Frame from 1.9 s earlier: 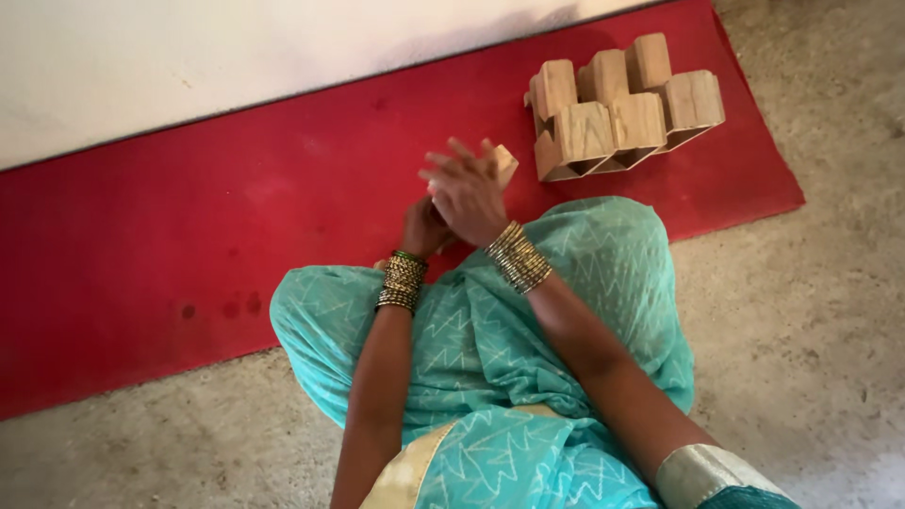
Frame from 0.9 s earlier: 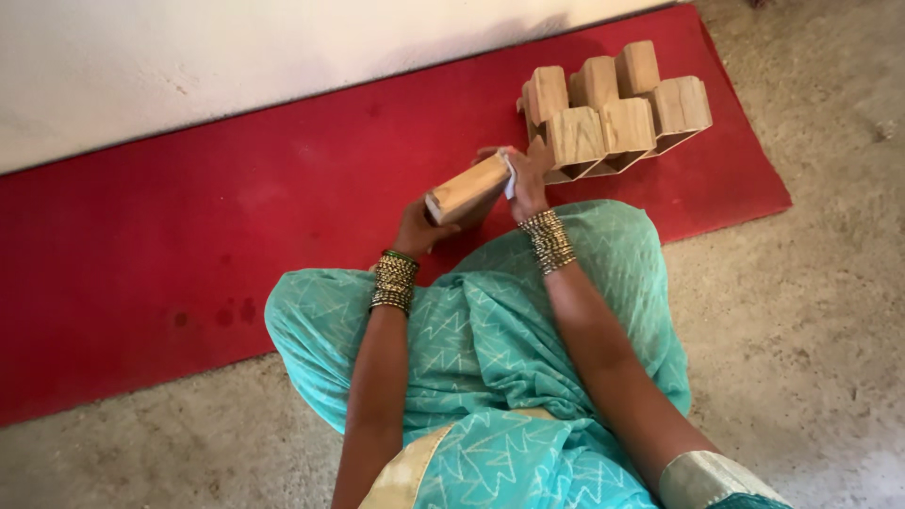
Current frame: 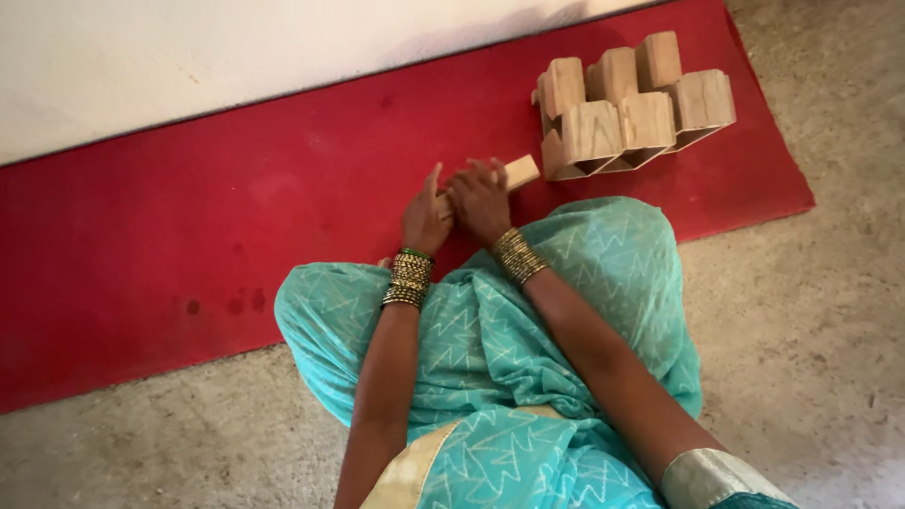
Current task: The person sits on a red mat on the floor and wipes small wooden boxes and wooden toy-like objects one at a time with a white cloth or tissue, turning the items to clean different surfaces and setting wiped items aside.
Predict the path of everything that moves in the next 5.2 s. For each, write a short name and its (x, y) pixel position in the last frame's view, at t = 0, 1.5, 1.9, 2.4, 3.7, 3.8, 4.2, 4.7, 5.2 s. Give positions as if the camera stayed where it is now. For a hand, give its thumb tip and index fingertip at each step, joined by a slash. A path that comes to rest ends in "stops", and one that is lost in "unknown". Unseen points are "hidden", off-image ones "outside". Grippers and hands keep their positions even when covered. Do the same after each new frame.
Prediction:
shallow rectangular wooden box: (484, 191) (448, 207) (452, 191) (442, 202) (408, 162) (426, 174) (456, 194) (461, 202) (420, 191)
small white cloth: hidden (484, 163) (504, 163) (481, 219) (412, 230) (409, 228) (449, 153) (448, 160) (441, 173)
left hand: (453, 207)/(435, 160) (462, 219)/(452, 184) (424, 205)/(419, 169) (384, 182)/(395, 152) (393, 189)/(382, 173) (404, 192)/(396, 172) (439, 213)/(421, 178) (442, 223)/(424, 185) (409, 213)/(382, 182)
right hand: (449, 184)/(448, 179) (478, 160)/(468, 146) (490, 150)/(486, 168) (490, 163)/(471, 185) (417, 227)/(412, 225) (417, 229)/(404, 221) (458, 185)/(450, 165) (457, 202)/(443, 170) (440, 212)/(439, 195)

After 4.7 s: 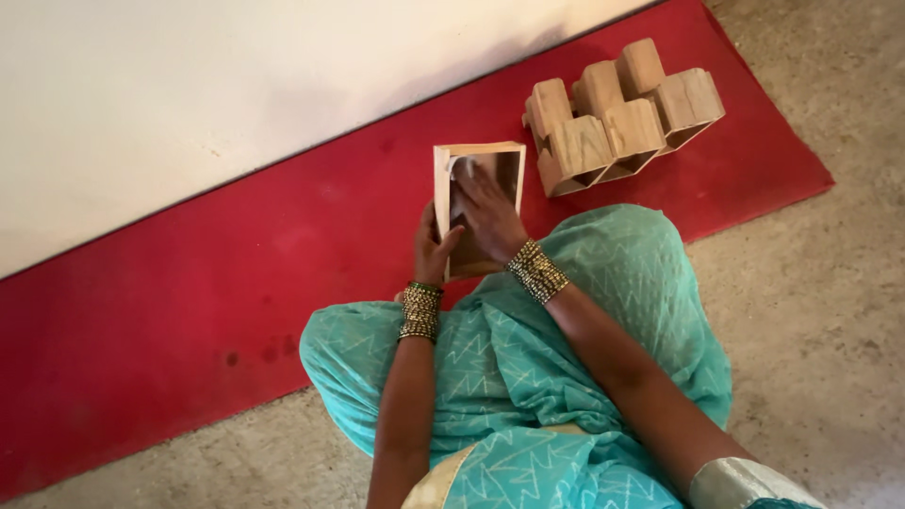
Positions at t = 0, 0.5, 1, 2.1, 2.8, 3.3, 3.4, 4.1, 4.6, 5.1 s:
shallow rectangular wooden box: (478, 206) (441, 200) (439, 192) (399, 218) (456, 229) (446, 234) (444, 232) (382, 226) (360, 254) (331, 270)
small white cloth: (461, 170) (457, 183) (435, 240) (401, 280) (405, 239) (487, 187) (484, 191) (392, 297) (431, 272) (431, 277)
left hand: (462, 228)/(442, 196) (431, 222)/(404, 198) (423, 223)/(402, 199) (379, 246)/(362, 225) (437, 257)/(419, 233) (436, 258)/(407, 228) (435, 254)/(405, 227) (365, 251)/(351, 240) (330, 266)/(309, 276) (315, 292)/(301, 309)
right hand: (474, 207)/(457, 179) (460, 219)/(457, 204) (441, 232)/(442, 218) (408, 286)/(396, 279) (425, 245)/(409, 234) (490, 198)/(491, 181) (490, 198)/(491, 188) (401, 287)/(395, 286) (432, 269)/(428, 266) (433, 273)/(430, 268)

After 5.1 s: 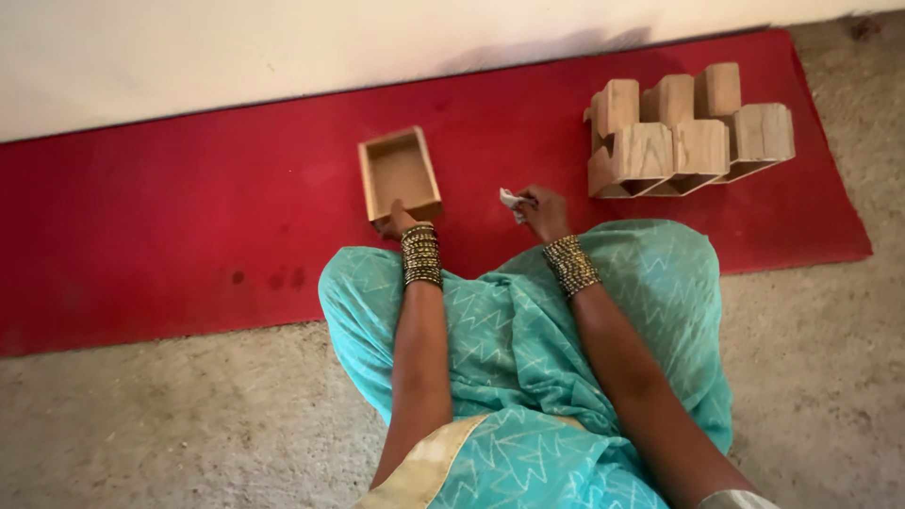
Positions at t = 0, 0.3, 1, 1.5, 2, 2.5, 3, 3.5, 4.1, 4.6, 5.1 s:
shallow rectangular wooden box: (399, 175) (364, 176) (373, 184) (366, 183) stops
small white cloth: (512, 202) (549, 170) (645, 138) (640, 153) (539, 188) (489, 184) (513, 157) (524, 185) (506, 186) (509, 189) (484, 183)
wooden toy truck: (626, 140) (626, 140) (621, 146) (621, 153) (527, 173) (499, 171) (500, 169) (489, 169) (475, 171) (475, 170) (489, 169)
left hand: (389, 187)/(365, 204) (356, 183)/(351, 228) (410, 188)/(378, 193) (466, 200)/(419, 187) (507, 198)/(479, 159) (486, 173)/(489, 162) (493, 185)/(493, 182) (500, 174)/(496, 163) (481, 173)/(457, 164) (469, 165)/(452, 166) (475, 169)/(465, 167)
right hand: (516, 199)/(514, 194) (557, 162)/(551, 159) (604, 154)/(661, 117) (618, 199)/(639, 136) (546, 200)/(539, 161) (498, 216)/(490, 183) (502, 165)/(510, 154) (498, 195)/(515, 161) (490, 184)/(501, 153) (495, 169)/(506, 149) (473, 190)/(474, 155)

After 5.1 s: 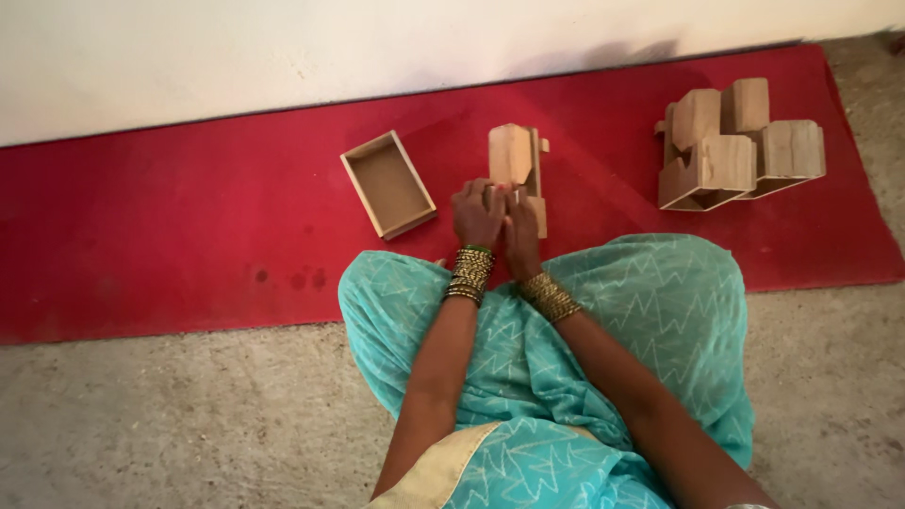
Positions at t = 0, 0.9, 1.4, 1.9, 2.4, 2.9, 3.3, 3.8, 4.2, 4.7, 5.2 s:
small white cloth: (515, 197) (531, 219) (539, 230) (538, 237) (517, 234) (524, 247) (531, 245) (550, 231) (742, 150) (720, 148) (590, 181)
wooden toy truck: (515, 181) (526, 206) (486, 198) (500, 188) (488, 175) (473, 174) (436, 177) (421, 183) stops
wooden toy truck: (706, 151) (706, 151) (706, 151) (706, 151) (706, 151) (706, 151) (706, 151) (706, 151) (706, 151) (713, 152) (571, 173)
left hand: (504, 182)/(494, 179) (502, 187)/(495, 206) (443, 188)/(458, 202) (545, 213)/(512, 158) (512, 177)/(449, 146) (484, 196)/(490, 148) (449, 183)/(464, 156) (429, 194)/(441, 164) (434, 189)/(441, 161) (446, 188)/(439, 170) (457, 185)/(449, 154)
right hand: (503, 204)/(505, 168) (544, 190)/(537, 201) (540, 194)/(530, 211) (553, 188)/(532, 214) (517, 193)/(510, 207) (517, 210)/(509, 215) (526, 213)/(517, 212) (546, 201)/(533, 198) (750, 129)/(749, 122) (704, 160)/(738, 129) (571, 189)/(591, 165)

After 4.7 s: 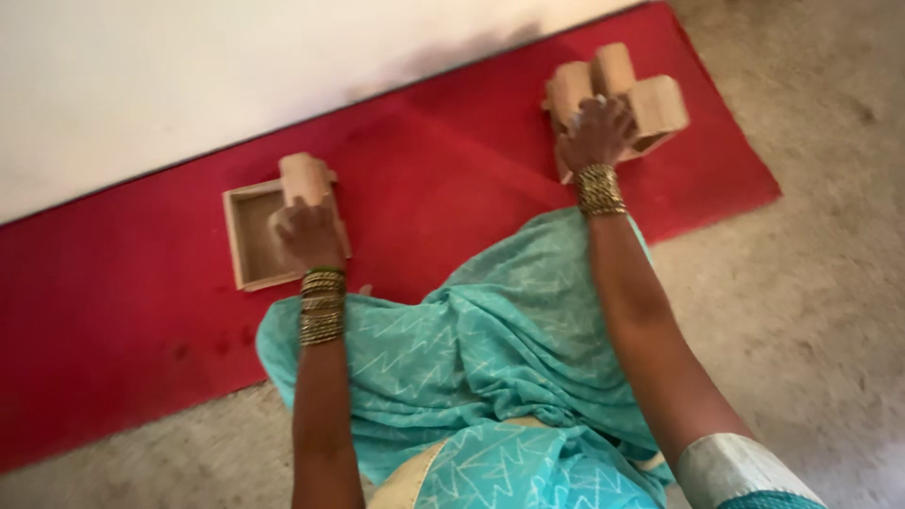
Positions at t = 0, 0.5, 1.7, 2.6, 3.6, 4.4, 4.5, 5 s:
small white cloth: (577, 120) (466, 178) hidden hidden hidden (474, 215) (471, 216) (456, 213)
wooden toy truck: (584, 120) (458, 171) (408, 208) (423, 190) (435, 229) (457, 237) (458, 237) (446, 237)
left hand: (332, 216)/(321, 199) (338, 212)/(321, 183) (362, 207)/(375, 205) (415, 218)/(372, 197) (392, 233)/(368, 192) (415, 241)/(397, 198) (416, 239)/(403, 197) (406, 230)/(390, 190)
right hand: (567, 133)/(587, 99) (451, 189)/(463, 162) (383, 264)/(370, 222) (446, 194)/(442, 193) (457, 183)/(454, 183) (440, 250)/(448, 247) (440, 255)/(449, 252) (449, 218)/(446, 217)

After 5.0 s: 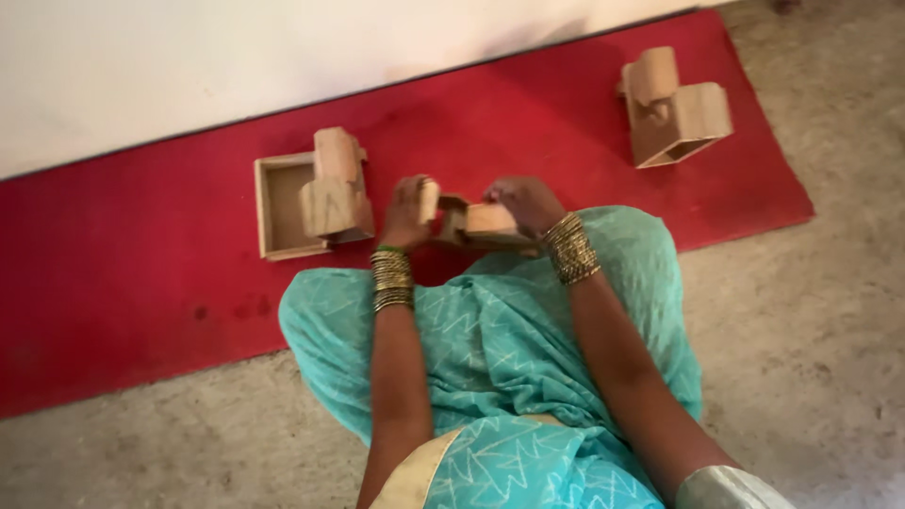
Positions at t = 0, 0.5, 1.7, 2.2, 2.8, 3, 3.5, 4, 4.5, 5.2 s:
small white cloth: (493, 194) hidden hidden hidden (517, 176) (648, 99) (678, 90) (479, 160) (538, 154) (493, 171)
wooden toy truck: (477, 221) (471, 204) (446, 150) (394, 178) (380, 170) stops
wooden toy truck: (673, 109) (673, 109) (673, 109) (673, 109) (673, 109) (673, 109) (672, 107) (481, 157) (498, 156) (468, 159)
left hand: (440, 207)/(429, 165) (457, 219)/(416, 166) (467, 182)/(422, 152) (395, 188)/(357, 166) (397, 163)/(388, 139) (409, 167)/(398, 140) (410, 163)/(398, 134) (415, 188)/(391, 153) (468, 198)/(455, 161) (472, 173)/(428, 155)
right hand: (487, 199)/(482, 198) (546, 148)/(527, 151) (462, 193)/(458, 181) (424, 233)/(410, 195) (523, 138)/(504, 141) (657, 59)/(649, 78) (646, 102)/(699, 75) (465, 183)/(491, 137) (517, 160)/(525, 150) (485, 160)/(474, 145)

